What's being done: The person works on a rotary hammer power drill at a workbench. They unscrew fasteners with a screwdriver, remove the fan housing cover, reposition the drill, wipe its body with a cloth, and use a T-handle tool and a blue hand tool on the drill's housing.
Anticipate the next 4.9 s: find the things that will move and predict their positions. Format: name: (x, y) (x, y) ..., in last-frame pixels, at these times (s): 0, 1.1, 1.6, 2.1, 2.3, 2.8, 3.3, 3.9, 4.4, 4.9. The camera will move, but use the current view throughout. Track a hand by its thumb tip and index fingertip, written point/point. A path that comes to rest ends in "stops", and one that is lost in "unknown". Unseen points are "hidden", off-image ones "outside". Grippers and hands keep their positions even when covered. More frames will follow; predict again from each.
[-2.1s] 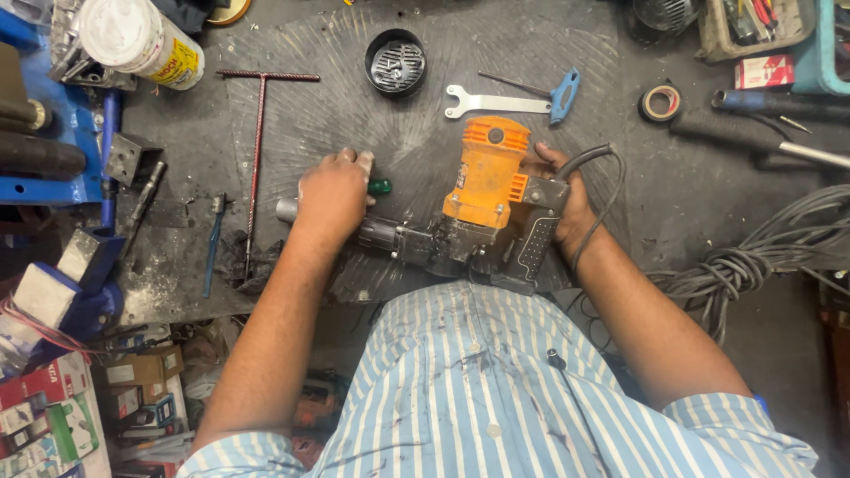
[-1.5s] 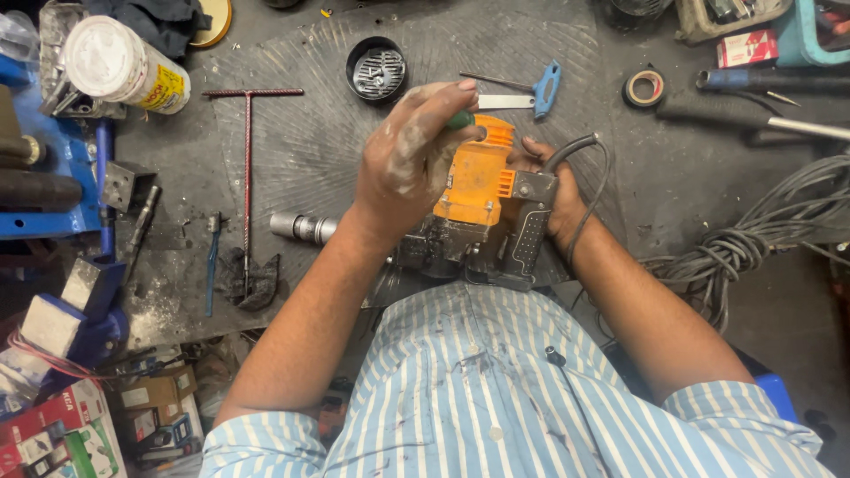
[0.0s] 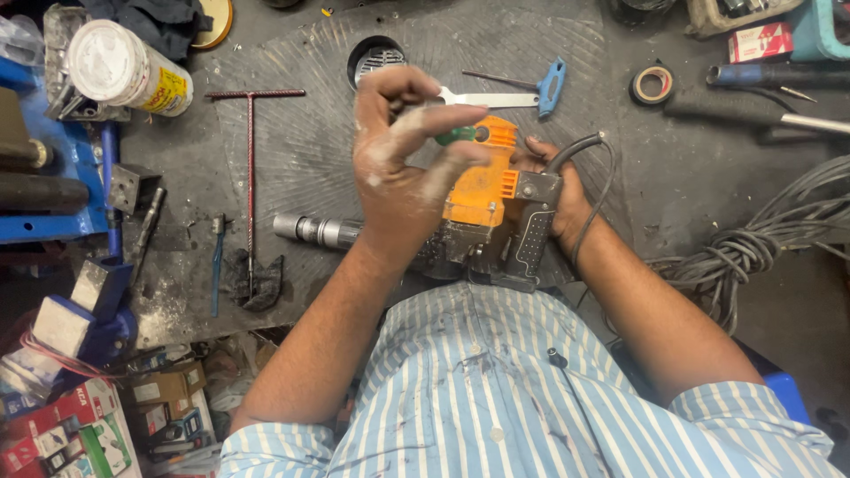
orange rotary hammer drill: (465, 219) (470, 228) (477, 222) (474, 224) (472, 225) (462, 228) (452, 241) (412, 254) (423, 232) (414, 236)
green-handled screwdriver: (460, 134) hidden hidden hidden (484, 122) (472, 112) (322, 153) (306, 152) stops
coiled grey power cord: (737, 255) (737, 255) (737, 255) (737, 255) (737, 255) (737, 255) (737, 255) (737, 255) (737, 255) (718, 280)
left hand: (483, 143)/(476, 99) (504, 137)/(505, 96) (486, 154)/(507, 116) (486, 131)/(519, 89) (484, 128)/(514, 82) (476, 144)/(467, 69) (338, 172)/(317, 138) (391, 203)/(367, 171) (402, 253)/(389, 203) (395, 257)/(385, 207)
right hand: (529, 130)/(485, 146) (526, 128)/(483, 148) (531, 135)/(488, 148) (530, 135)/(487, 150) (525, 123)/(493, 148) (525, 127)/(482, 146) (561, 114)/(483, 143) (518, 185)/(473, 179) (754, 209)/outside (756, 236)/outside

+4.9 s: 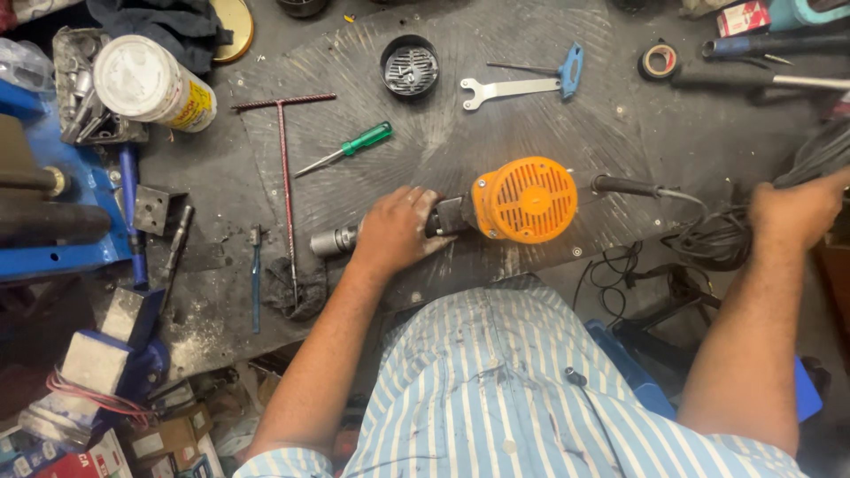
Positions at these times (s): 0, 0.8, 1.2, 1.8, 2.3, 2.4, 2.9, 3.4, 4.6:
black slotted fan cover: (409, 68) (409, 69) (422, 220) (382, 248) (533, 245) (554, 197) (527, 195) stops
coiled grey power cord: (750, 223) (687, 138) stops
left hand: (448, 243)/(435, 194) (407, 103)/(403, 90) (396, 252)/(404, 245) (344, 229)/(382, 209) (400, 146)/(403, 139) (419, 135)/(411, 135) (435, 144)/(425, 136) (417, 151)/(419, 142) (537, 250)/(529, 231)
right hand: (766, 185)/outside (608, 278)/(601, 294) (472, 225)/(427, 237) (373, 297)/(359, 222) (479, 278)/(562, 197) (509, 239)/(573, 144) (503, 241)/(536, 151) (510, 245)/(544, 147) (529, 247)/(550, 147)

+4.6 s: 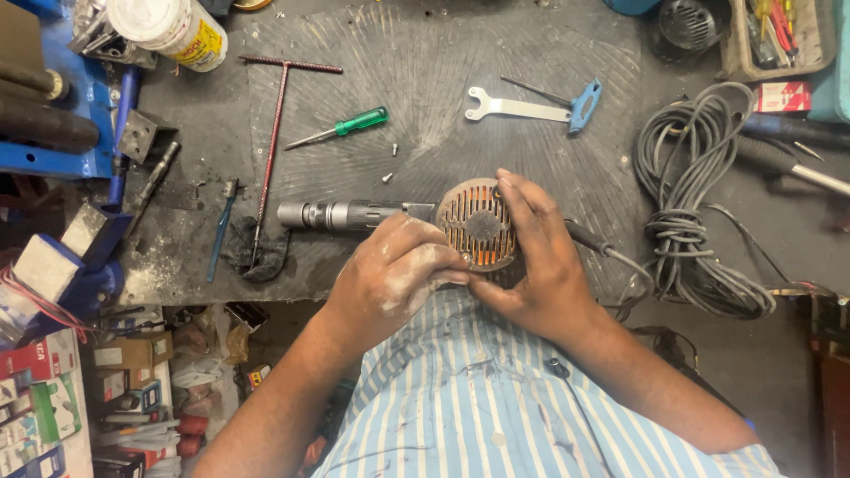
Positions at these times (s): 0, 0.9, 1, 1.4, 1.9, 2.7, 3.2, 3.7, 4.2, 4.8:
green-handled screwdriver: (339, 129) (339, 129) (339, 129) (339, 129) (339, 129) (345, 122) (371, 237) (367, 351) (455, 401) (352, 375)
left hand: (465, 280)/(456, 260) (475, 270)/(462, 253) (473, 271)/(464, 252) (474, 269)/(467, 248) (476, 270)/(468, 249) (352, 134)/(333, 106) (364, 258)/(339, 248) (344, 354)/(337, 334) (165, 235)/(159, 229) (311, 395)/(296, 377)
right hand: (470, 274)/(504, 179) (472, 275)/(505, 177) (472, 274)/(505, 178) (471, 271)/(507, 176) (473, 273)/(506, 177) (515, 307)/(567, 295) (441, 334)/(454, 288) (353, 391)/(365, 372) (422, 418)/(434, 389) (369, 410)/(375, 382)

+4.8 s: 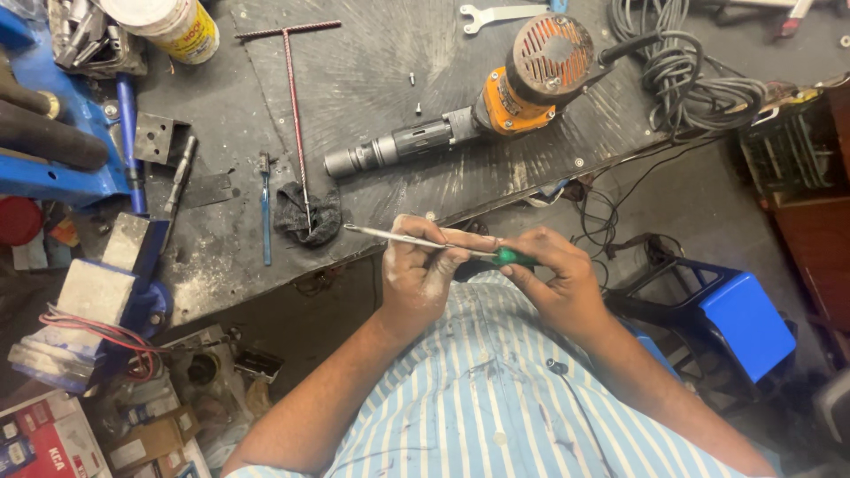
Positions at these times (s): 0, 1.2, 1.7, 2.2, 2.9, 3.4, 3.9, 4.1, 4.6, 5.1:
green-handled screwdriver: (471, 252) (564, 161) (765, 10) outside outside outside outside outside outside outside
black slotted fan cover: (550, 57) (550, 57) (550, 57) (545, 54) (547, 44) (548, 40) (556, 36) (559, 35) (557, 36) (564, 20)
left hand: (461, 250)/(439, 242) (510, 175)/(513, 169) (621, 110)/(712, 40) (616, 10)/outside outside (633, 13)/outside (607, 1)/outside outside outside outside
right hand: (501, 273)/(499, 243) (560, 200)/(553, 174) (736, 101)/(732, 26) (546, 93)/(558, 71) (547, 100)/(557, 88) (544, 94)/(559, 86) (540, 99)/(549, 84) (543, 98)/(554, 83) (544, 97)/(555, 80) (541, 100)/(560, 79)

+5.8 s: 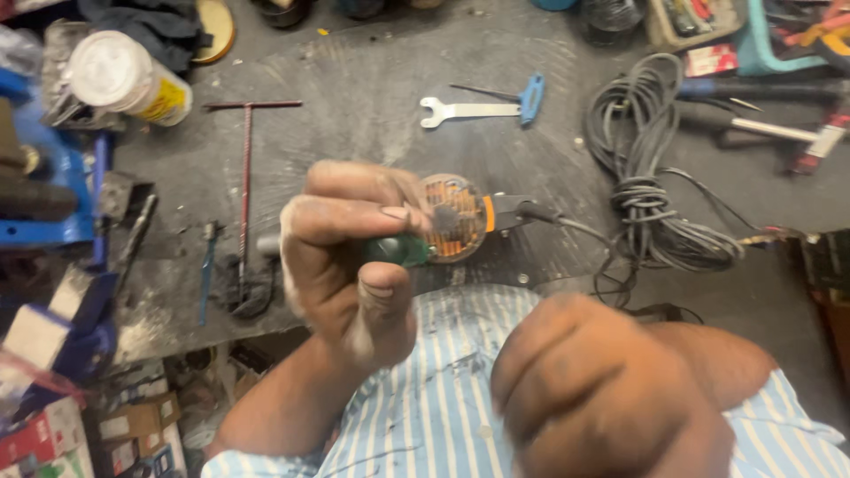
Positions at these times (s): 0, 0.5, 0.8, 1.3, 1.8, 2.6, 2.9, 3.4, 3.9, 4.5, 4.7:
green-handled screwdriver: (398, 250) (387, 271) hidden hidden hidden hidden hidden hidden hidden hidden hidden
black slotted fan cover: (449, 218) (449, 218) (411, 204) (427, 196) (434, 186) (432, 187) (426, 205) (428, 188) (419, 202) stops
left hand: (381, 285)/(397, 231) (342, 279)/(380, 248) (346, 302)/(394, 290) (393, 382)/(444, 370) (454, 302)/(451, 301) (468, 303)/(491, 296) (455, 381)/(454, 383) (439, 297)/(468, 287) (401, 282)/(436, 259) (444, 364)/(448, 368) (453, 291)/(468, 280)
right hand: outside/(562, 444) outside/(628, 454) (416, 285)/(427, 237) (419, 260)/(439, 241) (422, 260)/(427, 215) (422, 254)/(428, 213) (420, 258)/(428, 234) (415, 264)/(426, 214) (427, 251)/(427, 223) (420, 259)/(419, 231) (429, 241)/(426, 219)

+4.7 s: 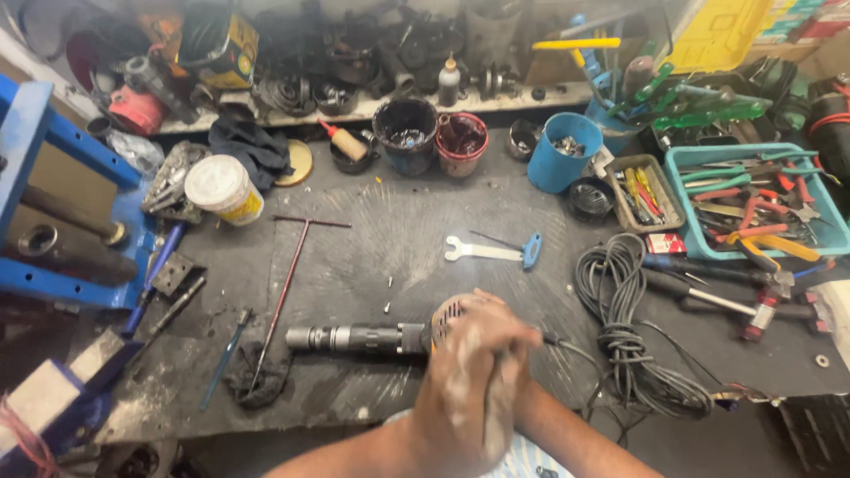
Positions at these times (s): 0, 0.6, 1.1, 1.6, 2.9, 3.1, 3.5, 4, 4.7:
orange rotary hammer drill: (409, 339) (409, 339) (409, 339) (409, 339) (409, 339) (388, 328) (356, 335) (376, 345) (392, 334)
green-handled screwdriver: hidden hidden hidden hidden (362, 288) (333, 293) stops
black slotted fan cover: (453, 313) (451, 311) (450, 310) (467, 331) (467, 331) (467, 331) (467, 331) (483, 387) (477, 427)
left hand: (498, 362)/(504, 361) (499, 359)/(497, 377) (515, 367)/(519, 375) (399, 321)/(417, 337) (355, 295)/(365, 276) (389, 328)/(387, 305) (389, 359)/(395, 318) (376, 366)/(388, 334) (386, 339)/(385, 308)
right hand: (455, 344)/(456, 326) (443, 364)/(455, 324) (466, 359)/(466, 327) outside/(759, 468) (616, 446)/(596, 437) outside outside (536, 322)/(538, 352) (506, 326)/(516, 323)

